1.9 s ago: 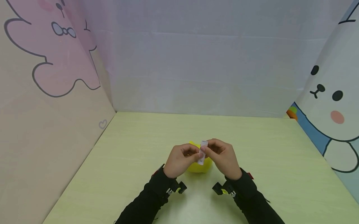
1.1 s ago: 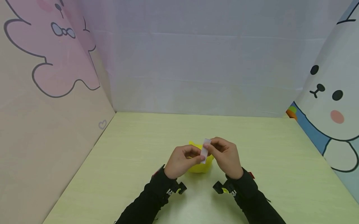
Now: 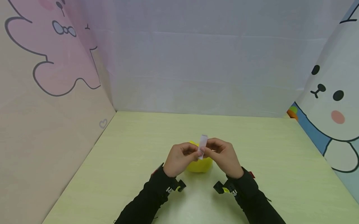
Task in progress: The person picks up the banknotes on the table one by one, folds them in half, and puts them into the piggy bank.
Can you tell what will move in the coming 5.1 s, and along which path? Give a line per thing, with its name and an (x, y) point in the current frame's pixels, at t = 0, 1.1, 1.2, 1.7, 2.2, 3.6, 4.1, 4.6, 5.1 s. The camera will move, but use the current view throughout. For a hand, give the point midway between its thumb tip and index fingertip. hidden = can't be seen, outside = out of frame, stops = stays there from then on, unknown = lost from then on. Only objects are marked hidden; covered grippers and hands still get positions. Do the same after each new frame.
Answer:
folded pale pink banknote: (202, 147) (209, 141) (209, 141) (208, 140) (205, 142) stops
left hand: (201, 153) (194, 141) (193, 141) (193, 147) (195, 151) stops
right hand: (201, 147) (208, 142) (208, 142) (208, 141) (205, 143) stops

